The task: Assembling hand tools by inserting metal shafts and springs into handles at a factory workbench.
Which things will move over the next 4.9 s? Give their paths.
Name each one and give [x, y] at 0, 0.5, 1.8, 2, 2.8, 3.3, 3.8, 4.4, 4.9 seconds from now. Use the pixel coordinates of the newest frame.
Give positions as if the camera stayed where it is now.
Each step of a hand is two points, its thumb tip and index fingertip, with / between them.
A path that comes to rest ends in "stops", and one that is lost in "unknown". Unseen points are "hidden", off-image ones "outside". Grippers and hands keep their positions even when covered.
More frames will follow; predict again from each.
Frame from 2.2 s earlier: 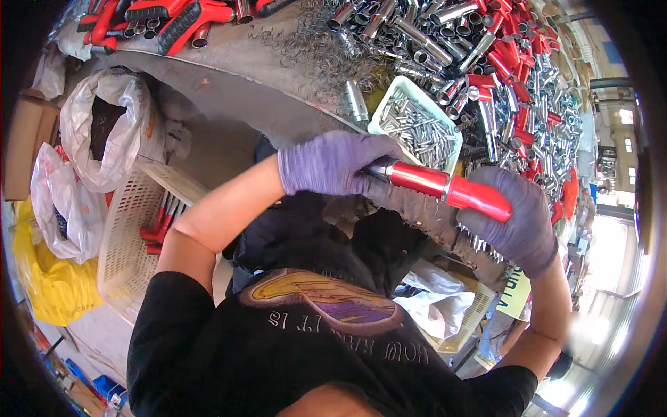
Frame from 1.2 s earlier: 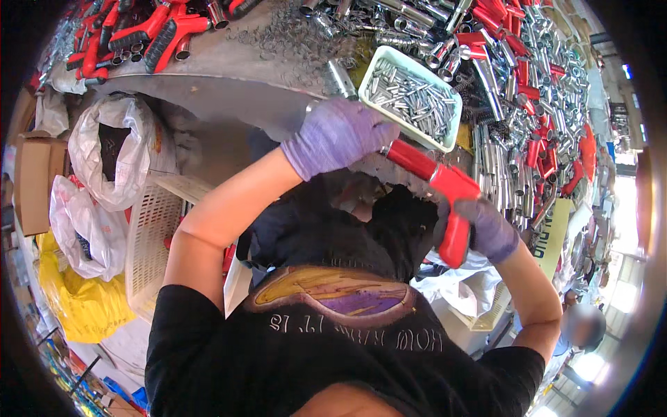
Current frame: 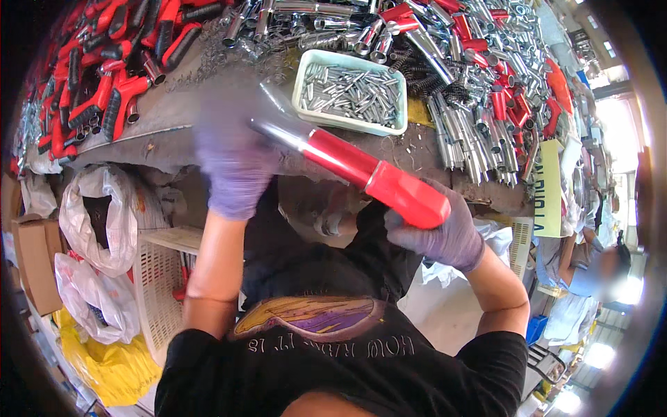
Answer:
red pistol-grip tool with chrome barrel: [336, 154] [335, 169] [343, 167] [332, 169] [320, 176] [339, 170] [334, 174] [336, 175] [335, 179]
stepped metal nozzle insert: hidden hidden [389, 140] [351, 145] [324, 157] [402, 136] [394, 154] [412, 138] [412, 153]
chrome end cap: hidden hidden hidden hidden hidden [438, 119] [410, 138] [393, 147] [393, 159]
left hand: [275, 122]/[257, 94] [375, 166]/[362, 142] [370, 177]/[365, 163] [350, 184]/[348, 168] [340, 188]/[341, 177] [376, 177]/[377, 144] [380, 181]/[380, 145] [382, 186]/[382, 145] [381, 191]/[384, 154]
right hand: [388, 241]/[388, 199] [468, 112]/[464, 100] [414, 145]/[406, 114] [499, 73]/[494, 67] [535, 91]/[540, 94] [451, 132]/[433, 104] [424, 154]/[398, 125] [412, 146]/[404, 121] [400, 174]/[396, 141]

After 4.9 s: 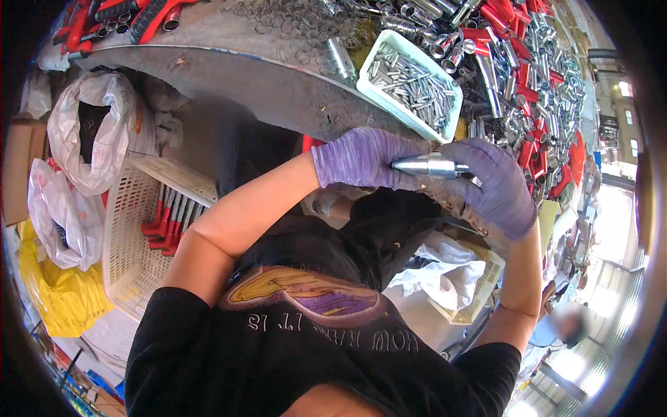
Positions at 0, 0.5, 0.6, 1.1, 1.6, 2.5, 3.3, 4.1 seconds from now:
red pistol-grip tool with chrome barrel: [370, 163] [384, 220] [384, 239] [354, 210] [350, 227] [344, 226] [344, 221] hidden
stepped metal nozzle insert: [456, 168] [469, 233] [473, 256] [303, 124] hidden hidden hidden hidden
chrome end cap: [441, 167] [444, 230] [447, 252] [314, 142] hidden hidden hidden hidden
left hand: [413, 190]/[424, 157] [410, 241]/[415, 225] [408, 267]/[418, 250] [361, 188]/[362, 182] [349, 218]/[352, 220] [340, 218]/[342, 219] [376, 255]/[389, 236] [336, 202]/[340, 197]
right hand: [443, 183]/[449, 152] [430, 228]/[458, 197] [426, 259]/[457, 236] [404, 264]/[406, 208] [344, 236]/[350, 216] [338, 234]/[342, 214] unknown

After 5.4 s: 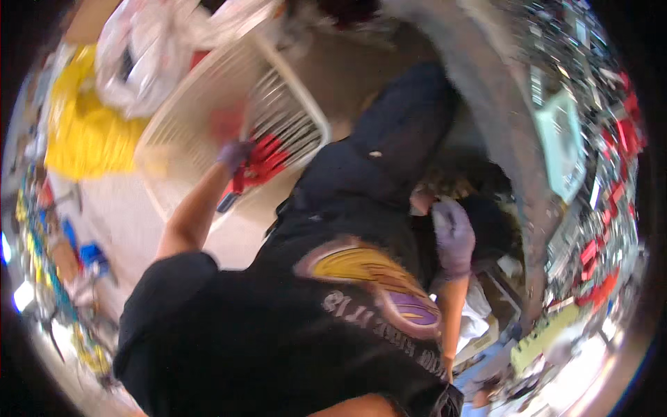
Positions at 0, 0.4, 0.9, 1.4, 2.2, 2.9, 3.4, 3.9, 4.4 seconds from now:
red pistol-grip tool with chrome barrel: [238, 167] [280, 146] [256, 134] hidden hidden hidden hidden hidden hidden
steel piston shaft: hidden hidden hidden [573, 246] [455, 116] [492, 129] [498, 133] [516, 179] [505, 210]
thin wire spring: hidden hidden hidden hidden [533, 77] [552, 116] [503, 128] [522, 178] [507, 210]
slotted chrome tube: [596, 178] [596, 178] [596, 178] [596, 178] [596, 178] [596, 178] [593, 175] [583, 190] [566, 208]
left hand: [248, 149]/[242, 147] [292, 159]/[287, 155] [261, 113]/[265, 114] [515, 200]/[519, 196] [461, 132]/[463, 121] [494, 137]/[487, 135] [502, 133]/[499, 121] [521, 167]/[507, 175] [511, 196]/[497, 209]
right hand: [431, 213]/[438, 198] [412, 207]/[419, 191] [568, 222]/[573, 224] [578, 236]/[578, 240] [520, 88]/[531, 83] [561, 136]/[553, 121] [590, 189]/[598, 187] [618, 188]/[612, 184] [600, 179]/[590, 176]

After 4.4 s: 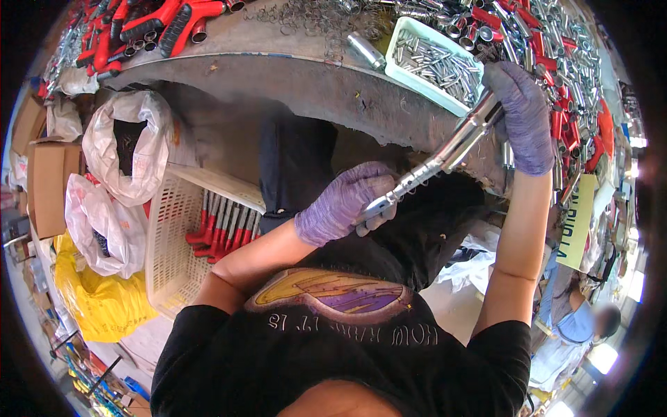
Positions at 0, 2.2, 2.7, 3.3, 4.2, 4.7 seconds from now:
steel piston shaft: [401, 190] [361, 179] [379, 188] [381, 188] hidden hidden
slotted chrome tube: [469, 132] [380, 151] [405, 178] [411, 194] [416, 121] [419, 120]
left hand: [392, 177]/[398, 191] [376, 177]/[382, 157] [392, 204]/[393, 160] [391, 196]/[388, 171] [398, 130]/[423, 113] [393, 126]/[414, 108]
right hand: [487, 68]/[481, 72] [393, 164]/[391, 151] [413, 194]/[410, 154] [408, 218]/[418, 183] [410, 135]/[429, 114] [476, 100]/[471, 97]

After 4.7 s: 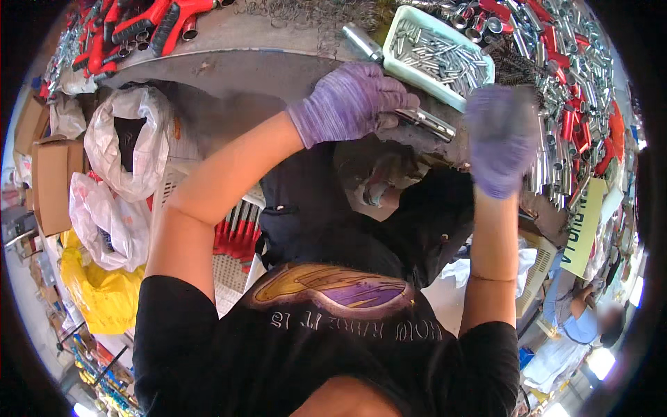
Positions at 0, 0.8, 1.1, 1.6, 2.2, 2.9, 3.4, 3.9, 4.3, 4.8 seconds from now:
steel piston shaft: hidden [380, 136] [390, 120] hidden hidden hidden hidden hidden hidden hidden
slotted chrome tube: [419, 118] [410, 91] [430, 70] [439, 110] [390, 73] [383, 67] [385, 70] [393, 70] [399, 74] [397, 75]
red metal sleeve: hidden [496, 12] [508, 30] [477, 93] [434, 62] [423, 49] [424, 50] [435, 51] [445, 54] [442, 55]
black coil spring: hidden hidden hidden hidden hidden [502, 61] [549, 43] [489, 7] [481, 19] [488, 33]
left hand: [392, 123]/[414, 105] [397, 134]/[402, 103] [416, 101]/[419, 74] [460, 119]/[454, 113] [418, 95]/[409, 54] [409, 84]/[399, 46] [410, 83]/[399, 46] [418, 91]/[412, 52] stops
right hand: [481, 98]/[476, 95] [504, 21]/[513, 24] [520, 20]/[511, 11] [467, 108]/[468, 79] [491, 47]/[499, 43] [502, 57]/[499, 48] [550, 25]/[543, 25] [505, 13]/outside [494, 26]/[489, 3] outside

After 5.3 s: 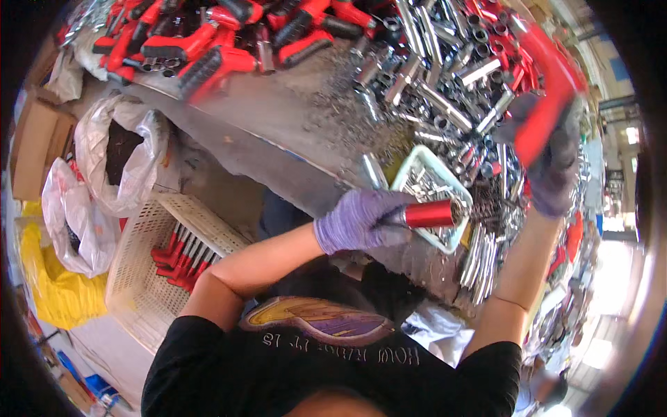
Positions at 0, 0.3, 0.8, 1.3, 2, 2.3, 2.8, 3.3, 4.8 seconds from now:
slotted chrome tube: [391, 217] [392, 219] [397, 232] [397, 244] [391, 239] [391, 245] [400, 249] [411, 258] [421, 251]
red metal sleeve: [430, 214] [431, 220] [437, 246] [437, 260] [434, 254] [431, 259] [435, 276] [445, 276] [400, 276]
red and black pistol-grip handle: [552, 89] [556, 249] [500, 276] [495, 281] [495, 279] [489, 285] [470, 316] [480, 307] [391, 296]
left hand: [407, 242]/[415, 201] [405, 243]/[414, 205] [403, 254]/[420, 219] [406, 262]/[424, 232] [403, 258]/[406, 231] [400, 254]/[410, 232] [400, 260]/[416, 242] [407, 270]/[431, 249] [429, 278]/[430, 253]
right hand: [537, 114]/[538, 73] [548, 269]/[559, 211] [499, 281]/[500, 254] [478, 294]/[489, 260] [477, 287]/[489, 256] [471, 293]/[485, 261] [468, 301]/[459, 290] [471, 318]/[460, 303] [509, 216]/[514, 216]

